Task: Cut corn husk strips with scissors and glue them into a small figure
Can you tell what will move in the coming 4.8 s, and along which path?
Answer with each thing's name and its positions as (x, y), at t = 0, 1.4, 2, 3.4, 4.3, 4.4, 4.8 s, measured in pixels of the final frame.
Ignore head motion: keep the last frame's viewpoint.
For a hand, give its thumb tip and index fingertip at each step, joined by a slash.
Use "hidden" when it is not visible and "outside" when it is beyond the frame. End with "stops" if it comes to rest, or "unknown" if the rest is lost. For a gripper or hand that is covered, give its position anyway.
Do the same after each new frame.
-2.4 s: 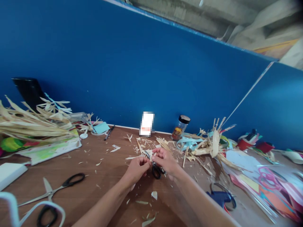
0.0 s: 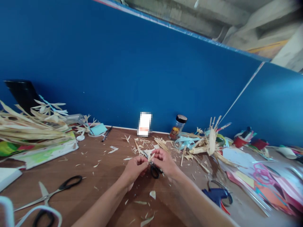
small corn husk figure: (149, 156) (148, 155) (127, 143) (138, 147) (141, 150) (142, 150) (144, 152)
left hand: (151, 162)/(147, 164) (150, 161)/(148, 164) (130, 147)/(129, 147) (140, 152)/(138, 151) (144, 155)/(142, 154) (145, 156)/(143, 156) (147, 157)/(144, 157)
right hand: (152, 158)/(153, 153) (150, 158)/(152, 161) (154, 156)/(152, 156) (151, 158)/(149, 158) (148, 153)/(150, 154) stops

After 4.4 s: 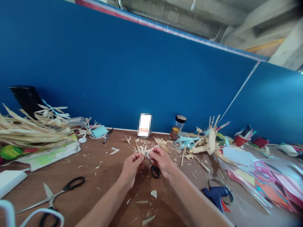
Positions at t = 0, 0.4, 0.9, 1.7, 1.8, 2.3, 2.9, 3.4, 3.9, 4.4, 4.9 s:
left hand: (146, 156)/(144, 156) (147, 156)/(145, 157) (147, 156)/(146, 158) (147, 156)/(145, 158) (147, 156)/(145, 158) (147, 156)/(145, 158) (147, 157)/(146, 158) (147, 157)/(146, 158) (147, 156)/(145, 157) (147, 156)/(146, 158) (146, 156)/(141, 150)

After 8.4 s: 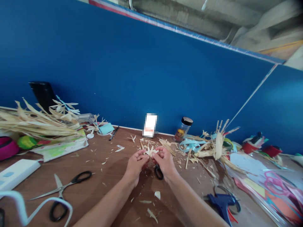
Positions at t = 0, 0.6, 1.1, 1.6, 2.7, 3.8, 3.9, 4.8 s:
small corn husk figure: (150, 152) (150, 152) (150, 152) (151, 153) (152, 154) (143, 150) (143, 151) (146, 151)
small corn husk petal: (154, 152) (154, 152) (154, 154) (155, 154) (155, 153) (146, 174) (145, 174) (150, 153)
left hand: (150, 155)/(146, 150) (150, 156)/(145, 149) (151, 157)/(145, 148) (152, 157)/(147, 148) (151, 160)/(152, 150) (145, 153)/(140, 146) (145, 153)/(140, 147) (149, 154)/(143, 149)
right hand: (153, 153)/(156, 150) (153, 153)/(156, 151) (152, 154)/(155, 152) (154, 155)/(156, 153) (155, 154)/(155, 155) (149, 168)/(148, 168) (148, 173)/(146, 171) (152, 151)/(151, 152)

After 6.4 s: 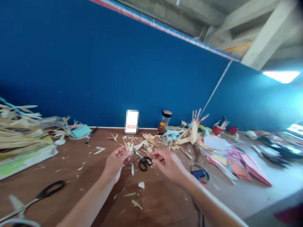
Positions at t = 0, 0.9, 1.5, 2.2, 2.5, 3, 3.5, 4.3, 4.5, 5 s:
small corn husk petal: (133, 169) (133, 169) (133, 169) (133, 169) (133, 169) (132, 166) (135, 152) stops
left hand: (130, 152)/(126, 147) (133, 152)/(130, 146) (132, 153)/(129, 148) (131, 152)/(128, 147) (131, 153)/(128, 147) (131, 152)/(128, 147) (133, 153)/(129, 147) (136, 154)/(132, 147) stops
right hand: (156, 159)/(153, 156) (200, 192)/(201, 185) (182, 183)/(182, 177) (134, 168)/(134, 166) (134, 169)/(134, 165) (138, 165)/(135, 162) (136, 150)/(137, 151) stops

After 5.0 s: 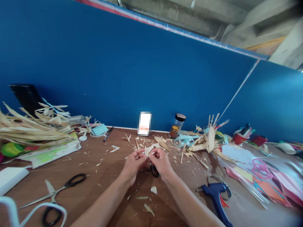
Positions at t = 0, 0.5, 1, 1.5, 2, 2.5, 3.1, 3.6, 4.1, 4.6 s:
small corn husk petal: (148, 154) (148, 154) (147, 154) (149, 155) (148, 167) stops
blue hot glue gun: (214, 191) (214, 191) (214, 191) (214, 191) (214, 191) (220, 194) (224, 175) (198, 159) (167, 157) (165, 159)
right hand: (149, 154)/(151, 153) (149, 154)/(151, 154) (149, 154)/(150, 154) (151, 154)/(151, 154) (153, 164)/(151, 158) (219, 210)/(221, 201) (223, 197)/(229, 181) (202, 171)/(196, 164) (172, 165)/(169, 163) (169, 168)/(166, 164)

